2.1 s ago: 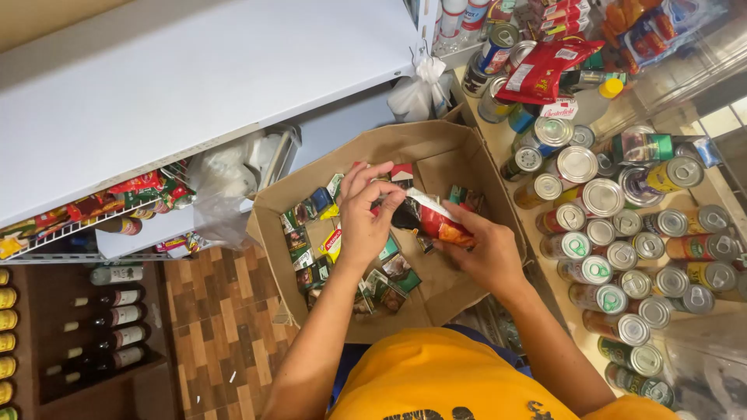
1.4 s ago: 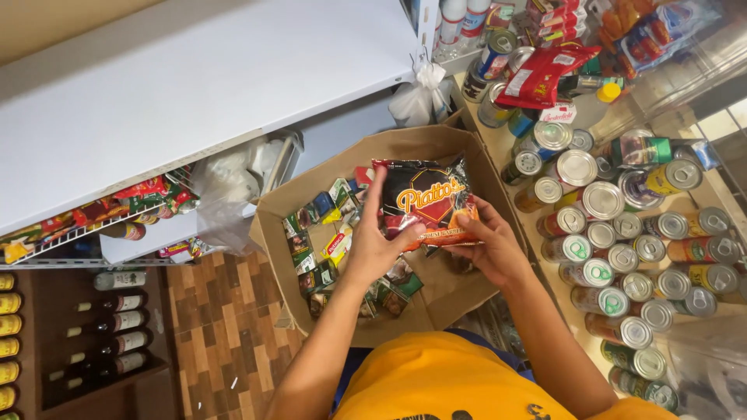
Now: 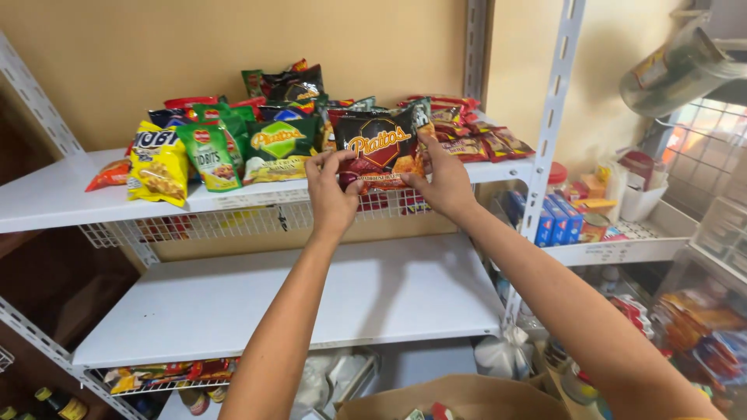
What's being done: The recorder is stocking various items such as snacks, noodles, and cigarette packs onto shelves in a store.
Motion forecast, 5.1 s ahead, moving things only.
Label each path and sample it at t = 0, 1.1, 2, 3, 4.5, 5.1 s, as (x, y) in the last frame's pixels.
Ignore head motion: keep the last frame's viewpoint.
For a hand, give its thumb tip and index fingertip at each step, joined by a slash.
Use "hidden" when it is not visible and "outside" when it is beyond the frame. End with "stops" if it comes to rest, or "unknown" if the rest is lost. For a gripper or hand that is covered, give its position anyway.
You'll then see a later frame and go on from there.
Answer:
black and red Piattos snack bag: (379, 149) (361, 133) hidden hidden hidden hidden
left hand: (360, 184)/(350, 155) (341, 177)/(344, 145) (428, 374)/(429, 363) outside outside outside
right hand: (404, 178)/(422, 133) (384, 164)/(399, 117) (472, 419)/(466, 395) outside outside outside

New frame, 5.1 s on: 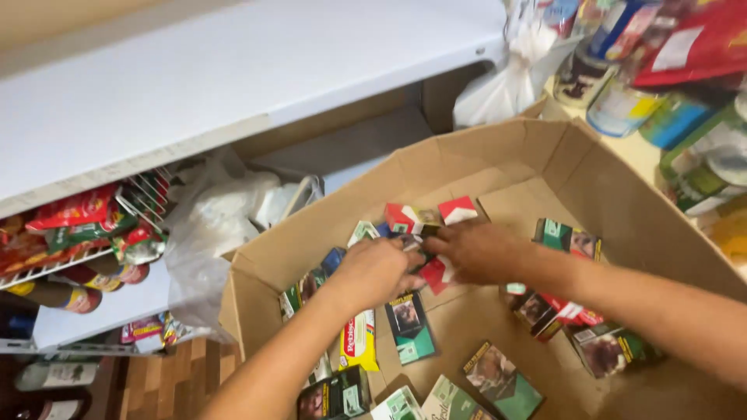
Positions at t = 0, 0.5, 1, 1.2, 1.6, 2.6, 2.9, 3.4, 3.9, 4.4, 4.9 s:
red and white Marlboro pack: (437, 272) (428, 260) (479, 280) (483, 277) (447, 226) (289, 107) (283, 99) (283, 90) (288, 106) (299, 121) (299, 121)
left hand: (420, 286)/(417, 263) (418, 284)/(399, 227) (461, 297)/(449, 247) (464, 307)/(452, 239) (431, 264)/(417, 186) (294, 130)/(277, 115) (289, 122)/(276, 112) (290, 115)/(281, 116) (294, 123)/(282, 116) (382, 200)/(376, 186) (475, 323)/(461, 282)
right hand: (459, 280)/(423, 248) (436, 262)/(422, 222) (489, 282)/(486, 238) (493, 295)/(491, 243) (454, 262)/(456, 175) (321, 122)/(330, 94) (321, 114)/(331, 91) (317, 106)/(331, 90) (324, 115)/(343, 98) (523, 197)/(522, 186) (463, 262)/(450, 212)

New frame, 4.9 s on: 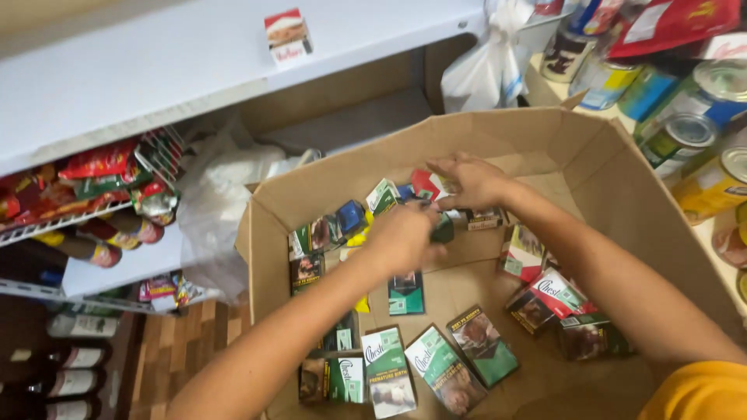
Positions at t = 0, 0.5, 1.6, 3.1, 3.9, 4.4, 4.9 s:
red and white Chesterfield pack: (560, 294) (560, 294) hidden (398, 194) (395, 187) (399, 185) (385, 165)
red instant noodle packet: hidden (590, 281) (565, 284) (523, 247) stops
black and green cigarette pack: (482, 345) (482, 297) (549, 183) stops
left hand: (442, 252)/(432, 219) (424, 283)/(461, 298) (454, 229)/(455, 210) (383, 197)/(350, 163) (392, 211)/(380, 169) (385, 200)/(386, 176) (387, 203)/(352, 145)
right hand: (438, 208)/(429, 163) (530, 408)/(495, 386) (562, 312)/(533, 224) (422, 174)/(415, 168) (413, 217)/(407, 157) (408, 196)/(395, 183) (394, 203)/(387, 148)

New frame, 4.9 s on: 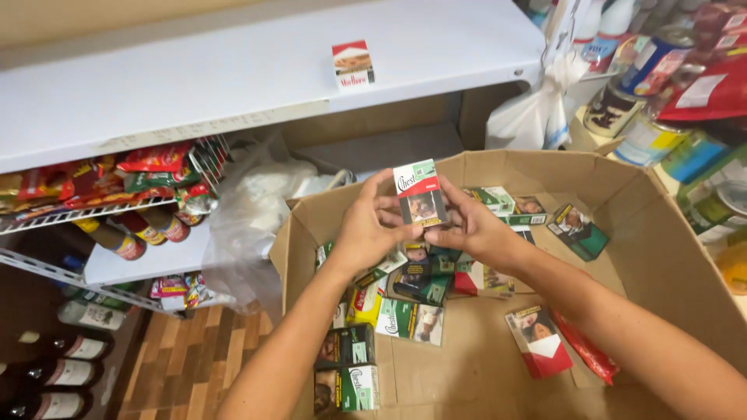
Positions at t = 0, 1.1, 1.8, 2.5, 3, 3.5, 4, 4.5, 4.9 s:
red and white Chesterfield pack: (420, 195) (367, 64) (361, 58) stops
dark green cigarette pack: hidden hidden hidden hidden hidden (475, 258) (478, 251) (471, 191) (474, 219)
left hand: (421, 232)/(391, 172) (359, 92)/(346, 66) (348, 80)/(342, 60) (349, 85)/(344, 77) (382, 98)/(380, 63) (464, 285)/(464, 243) (457, 275)/(456, 238) (459, 232)/(457, 210) (479, 247)/(465, 230)
right hand: (429, 233)/(426, 178) (380, 83)/(386, 48) (370, 76)/(379, 47) (370, 79)/(381, 57) (421, 121)/(423, 101) (511, 277)/(483, 237) (495, 261)/(477, 232) (482, 216)/(475, 198) (499, 236)/(493, 209)

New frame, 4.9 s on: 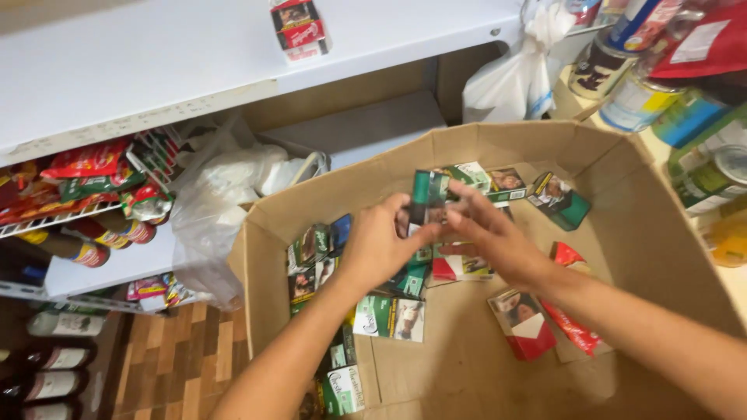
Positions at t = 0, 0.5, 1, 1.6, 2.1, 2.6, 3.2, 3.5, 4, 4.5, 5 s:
dark green cigarette pack: (430, 201) (469, 227) (402, 185) (428, 198) (407, 138) (346, 48) (326, 35) (323, 35) (318, 38) (344, 43) (344, 43)
left hand: (434, 231)/(420, 213) (432, 259)/(416, 212) (404, 203)/(390, 181) (422, 247)/(394, 162) (397, 170)/(383, 138) (347, 81)/(337, 58) (325, 68)/(323, 70) (319, 66)/(317, 69) (319, 72)/(317, 77) (356, 148)/(347, 138) (432, 289)/(430, 269)
right hand: (456, 217)/(452, 188) (477, 241)/(460, 208) (401, 172)/(399, 164) (453, 158)/(424, 157) (444, 102)/(426, 102) (359, 74)/(374, 32) (351, 63)/(364, 31) (352, 56)/(358, 37) (350, 63)/(355, 45) (402, 127)/(397, 111) (481, 281)/(462, 241)

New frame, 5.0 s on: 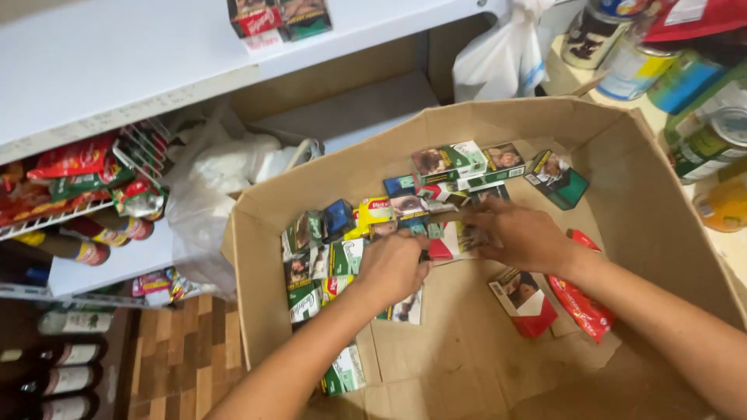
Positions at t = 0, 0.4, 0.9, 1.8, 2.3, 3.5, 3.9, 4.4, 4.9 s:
red Marlboro pack with yellow-green warning picture: (458, 240) (467, 217) (454, 210) (466, 211) (591, 189) (468, 216) (489, 228) (439, 189) (331, 71)
left hand: (427, 264)/(424, 244) (436, 245)/(422, 211) (459, 231)/(440, 188) (444, 226)/(435, 223) (549, 195)/(530, 178) (456, 258)/(458, 208) (477, 286)/(479, 210) (428, 237)/(421, 192) (323, 115)/(308, 86)
right hand: (477, 253)/(456, 213) (465, 244)/(468, 195) (492, 226)/(463, 210) (486, 227)/(472, 204) (586, 213)/(575, 181) (484, 243)/(481, 193) (513, 224)/(470, 214) (454, 218)/(481, 130) (359, 95)/(360, 52)

